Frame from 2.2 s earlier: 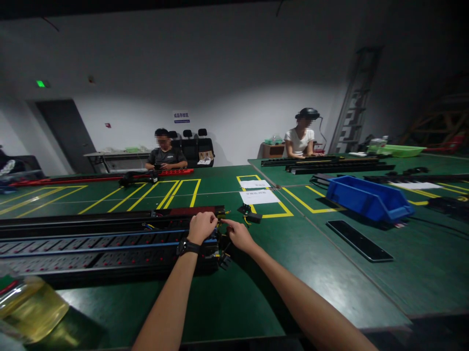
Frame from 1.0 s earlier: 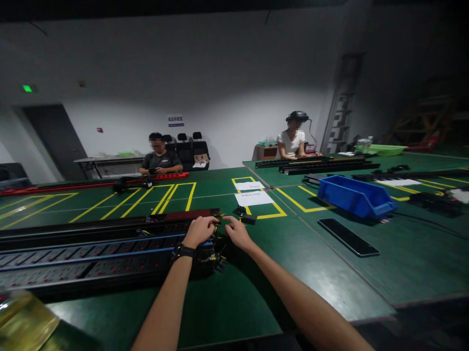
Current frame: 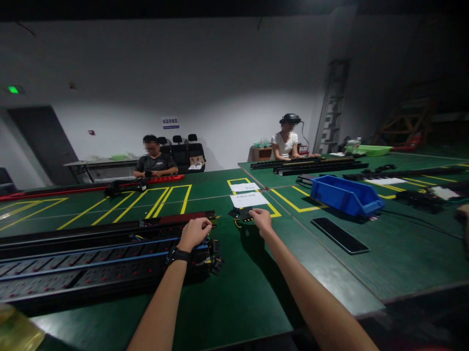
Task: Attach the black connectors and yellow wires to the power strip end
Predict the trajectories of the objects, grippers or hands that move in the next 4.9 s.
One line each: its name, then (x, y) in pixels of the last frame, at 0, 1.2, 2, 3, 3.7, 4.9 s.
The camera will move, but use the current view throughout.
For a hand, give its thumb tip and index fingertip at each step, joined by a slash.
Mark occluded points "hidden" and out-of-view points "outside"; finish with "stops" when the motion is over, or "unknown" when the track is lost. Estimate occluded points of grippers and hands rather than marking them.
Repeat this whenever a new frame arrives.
black connector block: (246, 214) (217, 231) (215, 232) (217, 232) (217, 235) (213, 235)
right hand: (250, 210)/(246, 211) (220, 235)/(213, 227) (223, 238)/(210, 225) (226, 234)/(217, 229) (225, 233)/(218, 234) (236, 225)/(238, 225)

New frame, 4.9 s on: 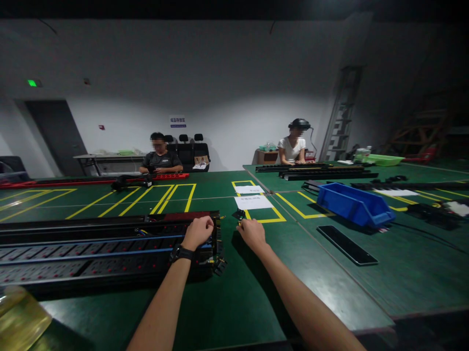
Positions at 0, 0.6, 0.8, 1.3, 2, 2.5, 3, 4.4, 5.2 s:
black connector with yellow wire: (240, 214) (239, 214) (240, 215) (239, 214) (237, 216) (230, 217) (228, 219) (231, 215) (228, 216)
right hand: (240, 227)/(242, 227) (240, 229)/(239, 227) (241, 228)/(241, 229) (241, 222)/(238, 221) (234, 224)/(232, 223) (227, 221)/(225, 216) (228, 218)/(227, 216) (235, 219)/(230, 219) (231, 222)/(227, 222)

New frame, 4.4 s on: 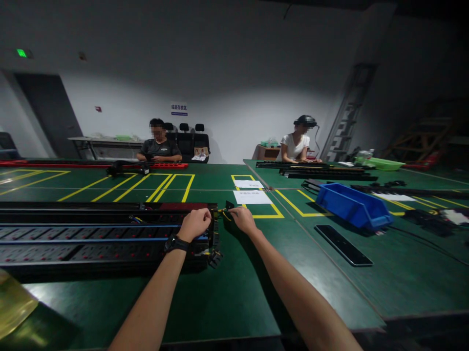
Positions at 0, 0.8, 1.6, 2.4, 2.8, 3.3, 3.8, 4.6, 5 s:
black connector with metal terminals: (215, 259) (215, 259) (215, 259) (215, 259) (215, 259) (215, 259) (215, 259) (223, 253) (247, 223)
right hand: (232, 212)/(227, 212) (228, 215)/(223, 215) (223, 213)/(223, 209) (231, 218)/(228, 210) (231, 229)/(226, 222) (230, 232)/(225, 226) (231, 232)/(224, 227) (226, 252)/(223, 249) (254, 223)/(257, 229)

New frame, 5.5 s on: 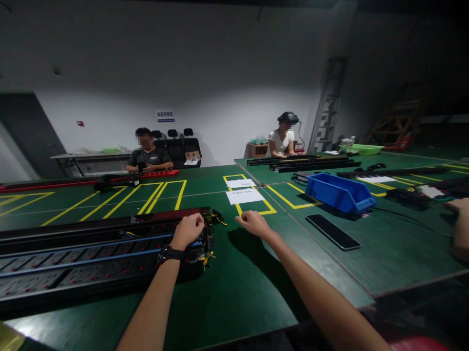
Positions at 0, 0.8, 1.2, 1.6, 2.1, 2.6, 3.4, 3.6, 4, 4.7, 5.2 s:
black connector block: (209, 230) (209, 230) (209, 230) (209, 230) (209, 230) (209, 230) (209, 230) (212, 230) (219, 229) (256, 216) (256, 217)
right hand: (237, 218)/(243, 227) (209, 255)/(208, 257) (201, 252)/(201, 256) (231, 231)/(229, 233) (258, 217)/(253, 214) (256, 218)/(253, 216) (222, 231)/(215, 221) (212, 241)/(204, 230) (225, 222)/(233, 231) (258, 209)/(261, 207) unknown

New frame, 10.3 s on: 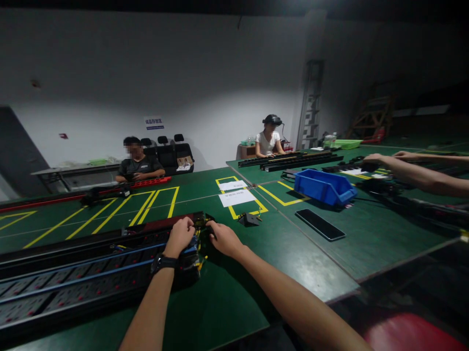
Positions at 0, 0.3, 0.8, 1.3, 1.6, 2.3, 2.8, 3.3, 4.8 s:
black connector with yellow wire: (209, 221) (209, 221) (209, 221) (219, 221) (220, 225) (226, 229) hidden hidden (273, 234)
left hand: (191, 228)/(193, 227) (192, 222)/(194, 226) (195, 221)/(193, 230) (196, 221)/(193, 231) (196, 222)/(193, 231) (202, 228)/(201, 230) (207, 230)/(207, 234) (204, 223)/(204, 231) (203, 223)/(204, 234)
right hand: (213, 236)/(206, 226) (213, 236)/(207, 226) (213, 236)/(209, 228) (221, 227)/(220, 218) (224, 225)/(224, 220) (224, 236)/(230, 230) (207, 234)/(208, 233) (219, 229)/(218, 230) (221, 212)/(222, 215)

